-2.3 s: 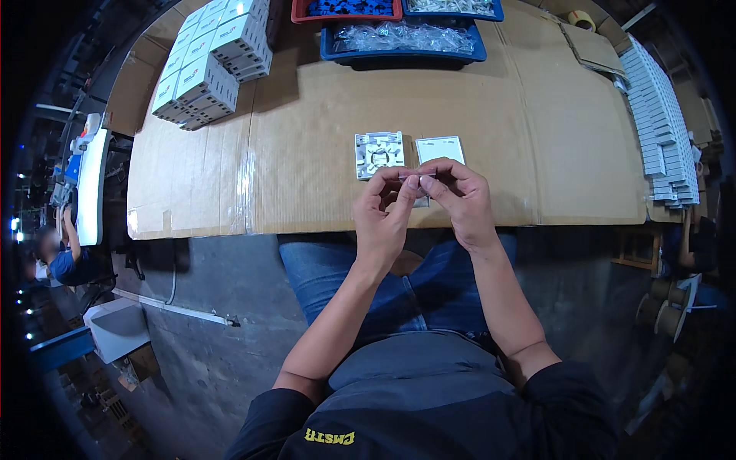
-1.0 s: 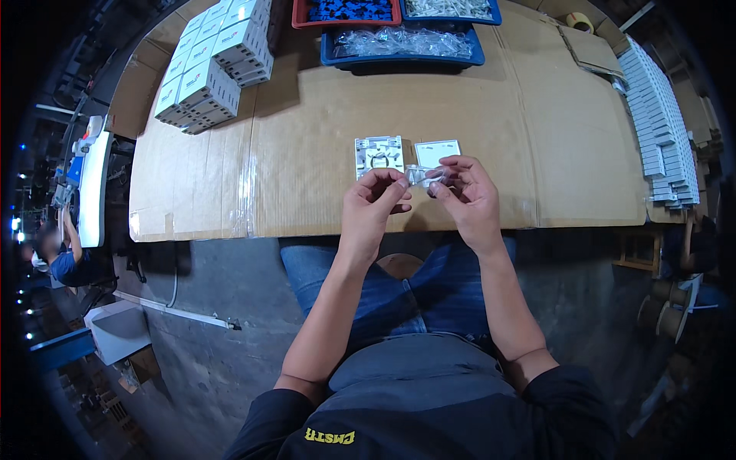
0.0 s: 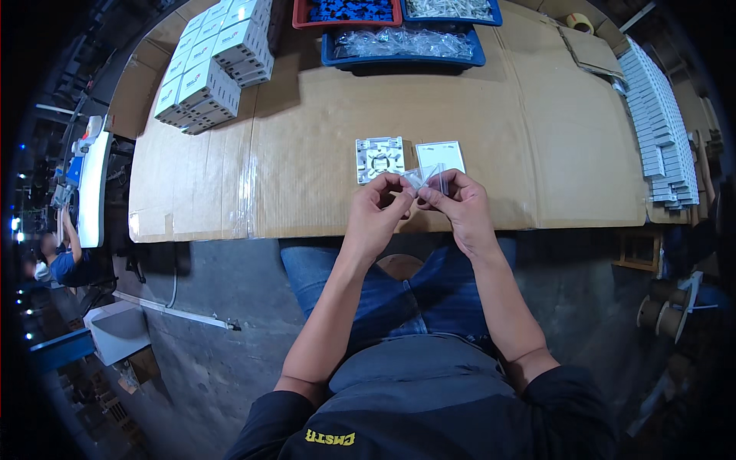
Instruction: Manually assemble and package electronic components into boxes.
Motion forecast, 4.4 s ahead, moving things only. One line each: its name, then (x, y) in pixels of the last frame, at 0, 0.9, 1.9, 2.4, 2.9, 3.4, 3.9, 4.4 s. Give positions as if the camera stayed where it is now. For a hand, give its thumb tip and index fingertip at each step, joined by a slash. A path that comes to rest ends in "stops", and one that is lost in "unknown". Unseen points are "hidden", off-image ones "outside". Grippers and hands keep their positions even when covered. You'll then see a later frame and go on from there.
small clear plastic bag of parts: (424, 179) (420, 184) (427, 175) (410, 182) (410, 180) (403, 184) (415, 187) (409, 185)
left hand: (413, 192)/(411, 190) (413, 196)/(407, 181) (420, 194)/(412, 177) (394, 182)/(390, 174) (396, 181)/(393, 182) (390, 178)/(387, 176) (403, 190)/(403, 178) (404, 201)/(400, 176)
right hand: (426, 192)/(429, 183) (422, 198)/(427, 188) (436, 181)/(435, 175) (414, 202)/(419, 203) (422, 192)/(417, 188) (417, 197)/(411, 185) (424, 191)/(420, 172) (426, 187)/(426, 164)

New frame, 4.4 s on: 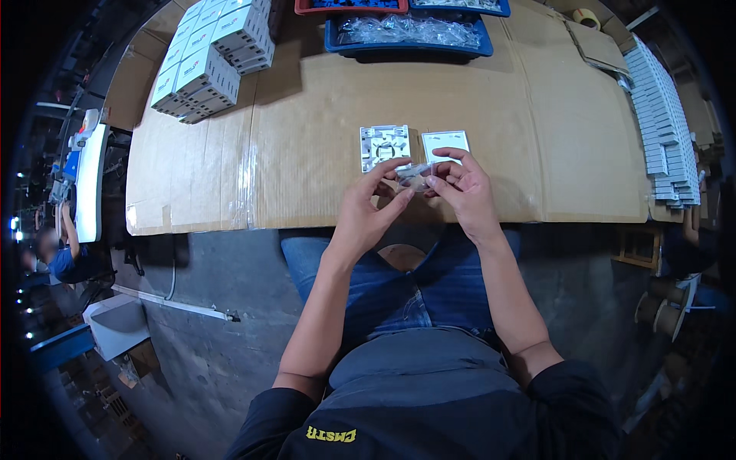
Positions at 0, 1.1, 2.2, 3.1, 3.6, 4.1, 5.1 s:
small clear plastic bag of parts: (414, 175) (388, 154) (386, 153) (393, 152) stops
left hand: (409, 192)/(405, 165) (379, 160)/(377, 147) (372, 179)/(376, 159) (382, 179)/(385, 157) (391, 176)/(362, 130) (390, 177)/(365, 133) (399, 183)/(372, 134)
right hand: (431, 177)/(432, 154) (410, 156)/(406, 148) (410, 155)/(407, 156) (425, 153)/(422, 149) (449, 152)/(440, 147) (436, 154)/(429, 148) outside

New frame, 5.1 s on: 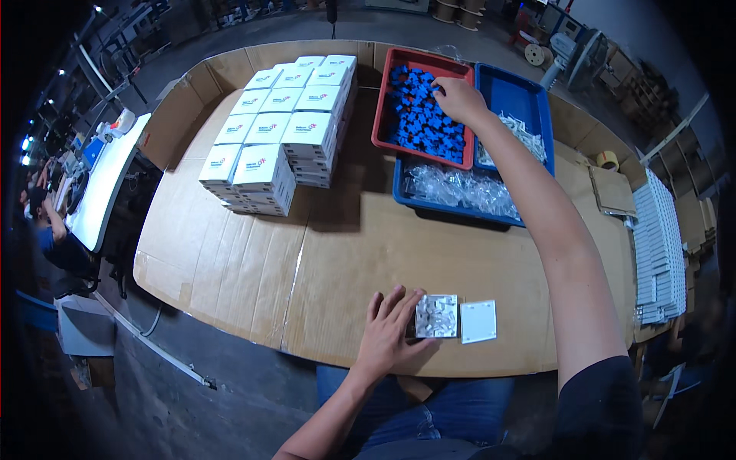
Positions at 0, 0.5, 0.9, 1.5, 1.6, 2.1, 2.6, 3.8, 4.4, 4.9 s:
small blue connector: hidden hidden (417, 67) (534, 241) (544, 258) (474, 300) (462, 316) (423, 299) stops
right hand: (435, 93)/(434, 87) (423, 74)/(422, 67) (421, 73)/(421, 67) (529, 244)/(541, 251) (539, 258)/(551, 264) (482, 307)/(475, 287) (474, 318)/(456, 304) (420, 317)/(425, 292) (496, 335)/(495, 307) (485, 332)/(485, 306)

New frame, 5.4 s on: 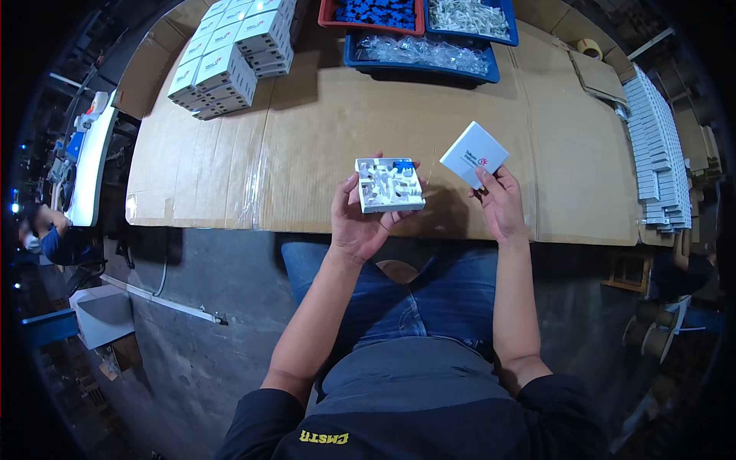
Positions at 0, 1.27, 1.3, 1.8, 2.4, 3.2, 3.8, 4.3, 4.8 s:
small clear plastic bag of parts: (388, 186) (397, 198) (399, 200) (416, 198) (411, 194) (409, 189) (414, 191) (416, 191) (421, 194)
white square plastic box base: (389, 185) (401, 201) (402, 202) (419, 199) (415, 195) (411, 191) (416, 194) (418, 194) (423, 197)
white square lid with logo: (474, 155) (485, 171) (486, 170) (478, 165) (417, 170) (402, 185) (412, 191) (419, 193) (423, 196)
small blue connector: (404, 167) (427, 211) (428, 212) (445, 212) (441, 204) (436, 198) (439, 203) (439, 204) (444, 206)
left hand: (351, 173)/(388, 152) (364, 177)/(414, 168) (365, 178)/(415, 169) (382, 178)/(437, 176) (377, 176)/(430, 172) (382, 169)/(425, 165) (394, 174)/(429, 170) (399, 176)/(433, 175) (406, 179)/(436, 178)
right hand: (484, 167)/(478, 161) (522, 159)/(471, 140) (523, 155)/(470, 137) (503, 132)/(443, 116) (416, 161)/(392, 153) (403, 165)/(386, 168) (402, 168)/(408, 190) (404, 167)/(420, 197) (407, 171)/(423, 199)

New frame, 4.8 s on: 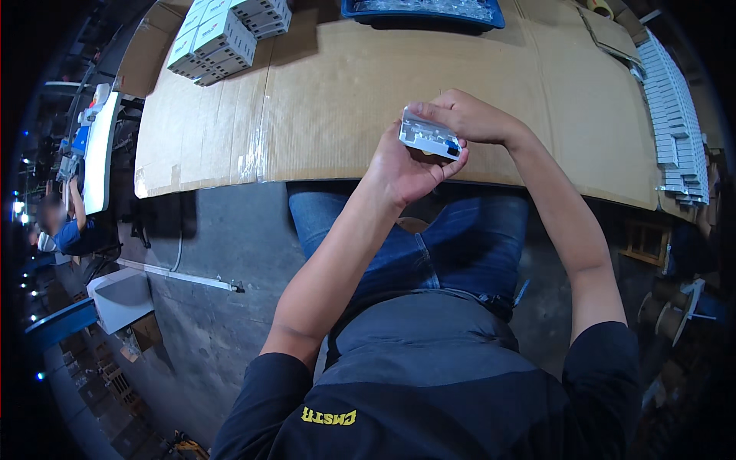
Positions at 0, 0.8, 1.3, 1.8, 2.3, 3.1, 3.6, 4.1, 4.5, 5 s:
white square plastic box base: (430, 138) (432, 132) (432, 136) (434, 144) (422, 147) (443, 153) (413, 136) (443, 145) (445, 158) (441, 156)
white square lid with logo: (421, 116) (423, 103) (420, 114) (422, 123) (421, 131) (447, 164) (423, 153) (444, 158) (446, 172) (443, 169)
small blue connector: (453, 147) (456, 143) (456, 145) (457, 152) hidden hidden hidden (415, 149) (416, 165) (412, 161)
left hand: (411, 119)/(443, 117) (409, 111)/(446, 107) (410, 110)/(443, 107) (414, 119)/(445, 116) (391, 114)/(434, 115) (437, 175)/(436, 147) (395, 153)/(408, 140) (431, 171)/(426, 136) (426, 178)/(434, 148) (427, 179)/(432, 146)
right hand: (409, 106)/(429, 138) (426, 92)/(427, 126) (421, 110)/(414, 115) (423, 121)/(413, 123) (424, 149)/(408, 113) (450, 178)/(452, 149) (445, 172)/(451, 137) (449, 169)/(453, 133) (450, 184)/(453, 143) (447, 179)/(451, 142)

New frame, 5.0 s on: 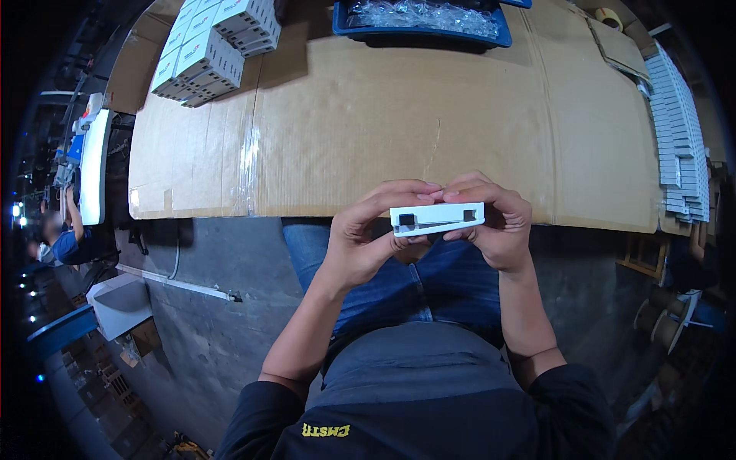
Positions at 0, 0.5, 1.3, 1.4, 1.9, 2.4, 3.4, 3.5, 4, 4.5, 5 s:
white square plastic box base: (437, 215) (440, 215) (439, 215) (435, 212) (429, 186) (431, 181) (467, 207) (479, 218) (553, 205) (605, 184) (619, 80)
white square lid with logo: (438, 229) (440, 229) (442, 224) (439, 222) (436, 207) (431, 184) (461, 199) (474, 210) (549, 199) (602, 179) (616, 77)
left hand: (421, 241)/(428, 203) (425, 238)/(430, 206) (431, 234)/(430, 203) (435, 234)/(432, 203) (432, 202)/(420, 179) (422, 193)/(420, 188) (430, 227)/(434, 199) (443, 234)/(450, 209) (461, 241)/(461, 205) (482, 192)/(489, 173) (474, 187)/(482, 164)
right hand: (442, 236)/(449, 201) (443, 236)/(450, 204) (439, 231)/(443, 201) (440, 227)/(444, 197) (448, 192)/(452, 171) (443, 189)/(449, 157) (452, 255)/(492, 166) (445, 275)/(510, 179) (551, 213)/(560, 175) (618, 146)/(607, 152) (625, 67)/(621, 68)

